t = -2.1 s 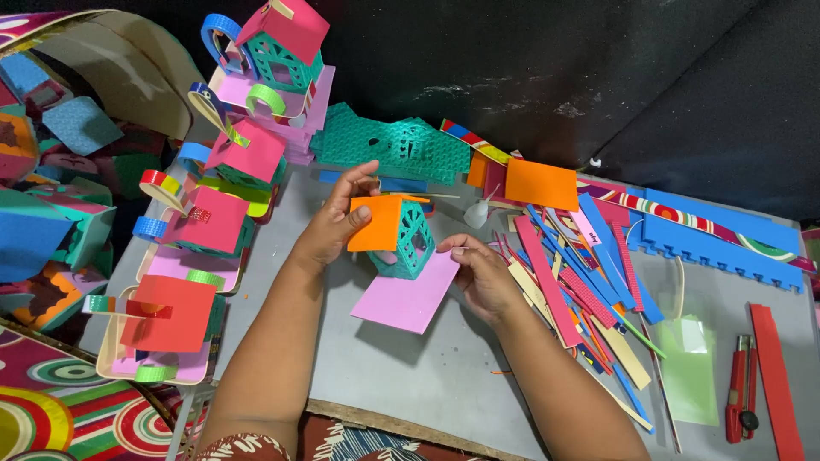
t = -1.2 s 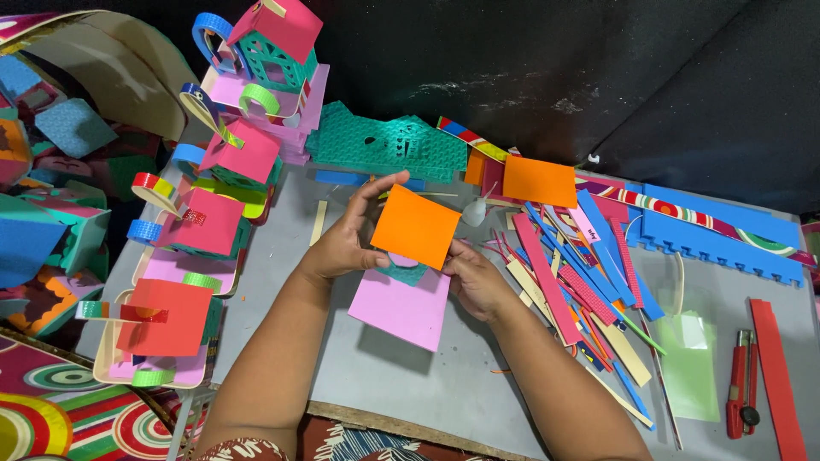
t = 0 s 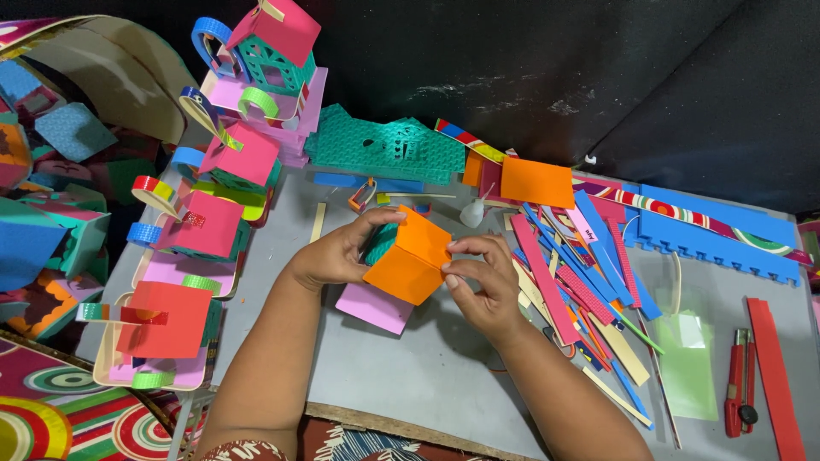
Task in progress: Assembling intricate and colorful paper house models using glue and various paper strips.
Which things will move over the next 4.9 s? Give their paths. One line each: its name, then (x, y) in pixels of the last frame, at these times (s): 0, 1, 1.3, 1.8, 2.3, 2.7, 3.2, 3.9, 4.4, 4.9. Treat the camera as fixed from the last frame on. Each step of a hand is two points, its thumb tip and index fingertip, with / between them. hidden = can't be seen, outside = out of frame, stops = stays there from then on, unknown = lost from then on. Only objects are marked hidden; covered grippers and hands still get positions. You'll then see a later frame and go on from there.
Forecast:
teal house model with orange roof and pink base: (400, 266) (376, 229) (404, 257) (409, 265) stops
long multicolored patterned strip: (625, 200) (625, 200) (629, 201) (613, 189) (639, 185) (634, 187) (603, 176) stops
folded orange roof piece: (537, 183) (537, 183) (537, 183) (537, 183) (531, 177) (528, 174) (523, 177) (523, 194) (480, 180) (479, 178)
left hand: (391, 289)/(403, 219) (358, 231)/(355, 163) (389, 273)/(398, 190) (394, 282)/(410, 205) (395, 281)/(412, 215) stops
right hand: (449, 274)/(444, 269) (668, 183)/(676, 184) (490, 160)/(495, 141) (485, 152)/(491, 148) (562, 116)/(565, 106) (532, 146)/(538, 130) (524, 201)/(530, 170) (538, 221)/(537, 206) (497, 196)/(490, 185) (494, 198)/(492, 192)

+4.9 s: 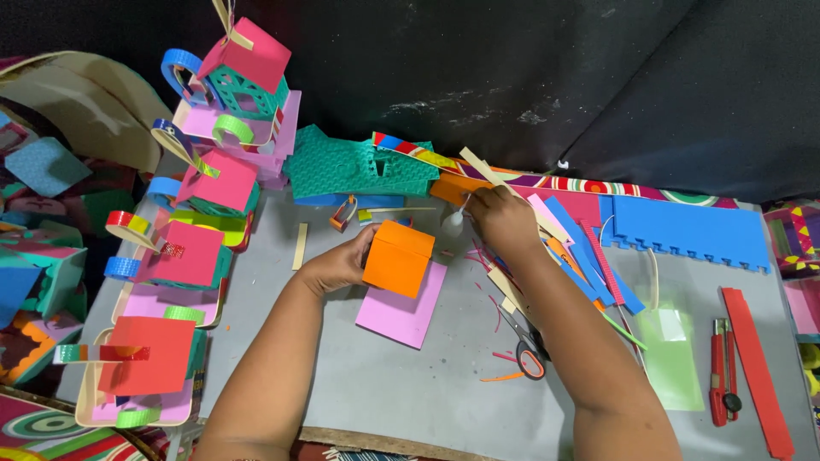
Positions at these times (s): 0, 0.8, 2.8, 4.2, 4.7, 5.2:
teal house model with orange roof and pink base: (398, 278) (399, 274) (404, 266) (411, 271) stops
long multicolored patterned strip: (559, 183) (544, 176) hidden (566, 371) (595, 350) (590, 357)
thin beige strip: (493, 177) hidden (485, 199) stops
left hand: (385, 295)/(397, 232) (388, 295)/(394, 231) (392, 278)/(386, 223) (398, 301)/(385, 272) (410, 301)/(391, 281) (424, 295)/(414, 286)
right hand: (474, 208)/(472, 202) (453, 157)/(461, 153) unknown

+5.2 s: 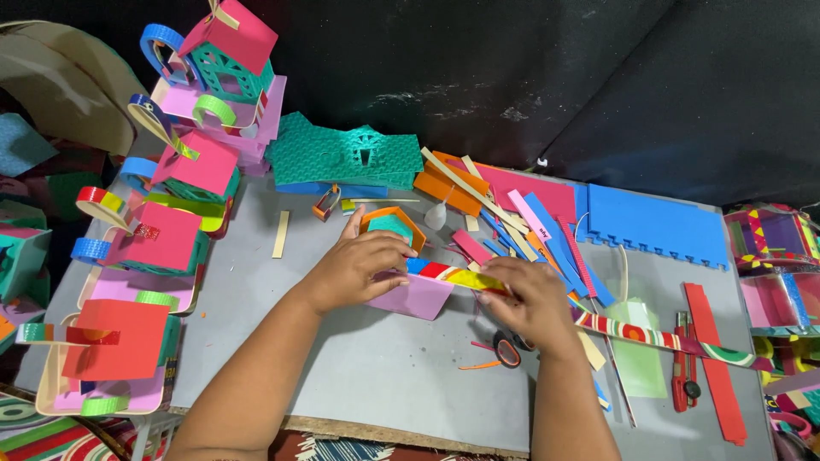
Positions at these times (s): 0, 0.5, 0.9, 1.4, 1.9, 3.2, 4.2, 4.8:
teal house model with orange roof and pink base: (404, 259) (407, 259) (406, 260) (405, 260) (397, 251) (397, 248) stops
long multicolored patterned strip: (577, 315) (579, 326) (576, 330) (577, 336) (577, 328) (576, 323) (577, 312) (577, 313)
left hand: (410, 284)/(400, 274) (415, 297)/(409, 282) (412, 296)/(410, 274) (410, 295)/(411, 272) (394, 296)/(413, 264) (406, 300)/(404, 278) (402, 293)/(394, 286) (402, 292)/(392, 287)
right hand: (478, 293)/(478, 272) (446, 301)/(446, 288) (450, 296)/(450, 285) (447, 294)/(448, 284) (445, 306)/(445, 301) (443, 302)/(449, 292) (469, 306)/(483, 291) (466, 309)/(482, 300)

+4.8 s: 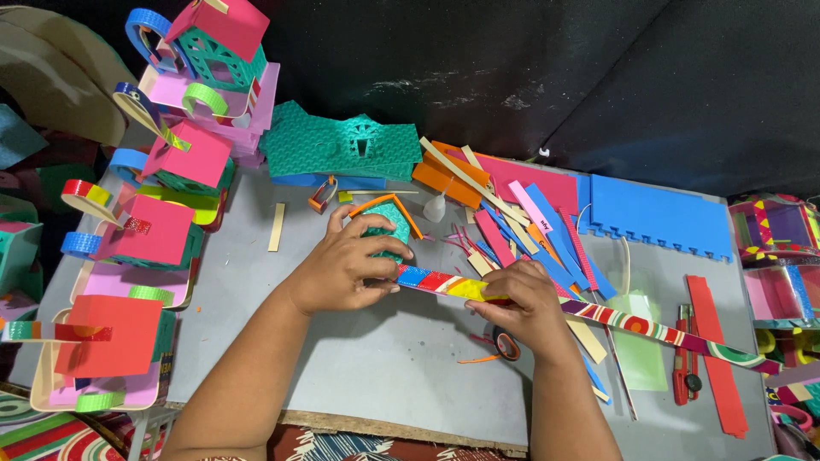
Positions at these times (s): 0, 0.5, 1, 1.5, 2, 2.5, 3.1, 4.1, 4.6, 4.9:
long multicolored patterned strip: (579, 309) (579, 322) (580, 326) (578, 327) (578, 328) (580, 321) (598, 314) (584, 310) stops
small white glue bottle: (434, 207) (434, 207) (434, 207) (434, 207) (434, 207) (434, 207) (434, 207) (563, 265) (460, 256) (457, 254)
left hand: (401, 287)/(390, 282) (402, 286)/(389, 281) (403, 288)/(398, 279) (399, 290)/(400, 266) (398, 287)/(387, 282) (393, 281)/(390, 278) (391, 280)/(387, 278) (391, 280)/(380, 277) stops
right hand: (465, 304)/(481, 295) (444, 306)/(445, 291) (442, 297)/(441, 293) (442, 297)/(440, 294) (442, 295)/(439, 292) (448, 290)/(440, 281) (467, 273)/(468, 260) (561, 278)/(563, 241) (451, 265)/(447, 241) (448, 263)/(444, 243)

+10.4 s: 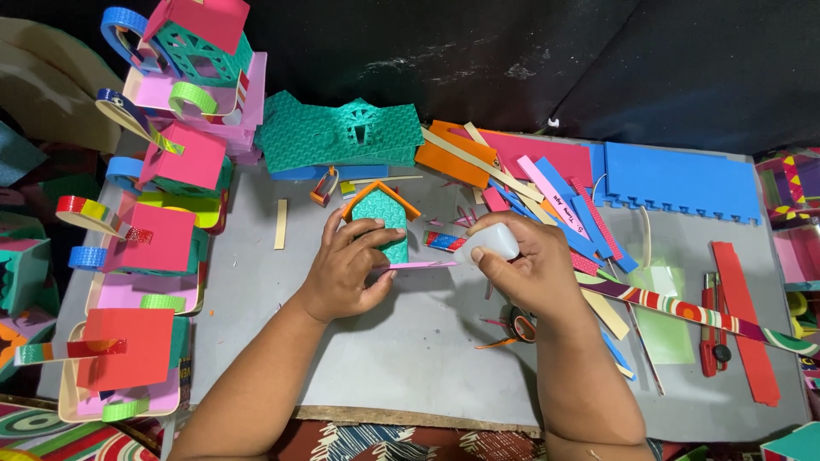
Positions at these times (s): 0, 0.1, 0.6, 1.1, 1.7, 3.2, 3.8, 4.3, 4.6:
long multicolored patterned strip: (612, 289) (612, 289) (612, 289) (612, 289) (612, 289) (612, 289) (612, 289) (631, 282) (646, 297)
small white glue bottle: (488, 245) (488, 244) (496, 240) (502, 239) (513, 237) (483, 185) (451, 198) stops
right hand: (474, 258)/(472, 237) (476, 257)/(473, 237) (483, 251)/(479, 231) (488, 250)/(486, 230) (499, 248)/(495, 228) (481, 195)/(496, 179) (456, 229)/(467, 211) (471, 247)/(467, 226) (494, 257)/(490, 233)

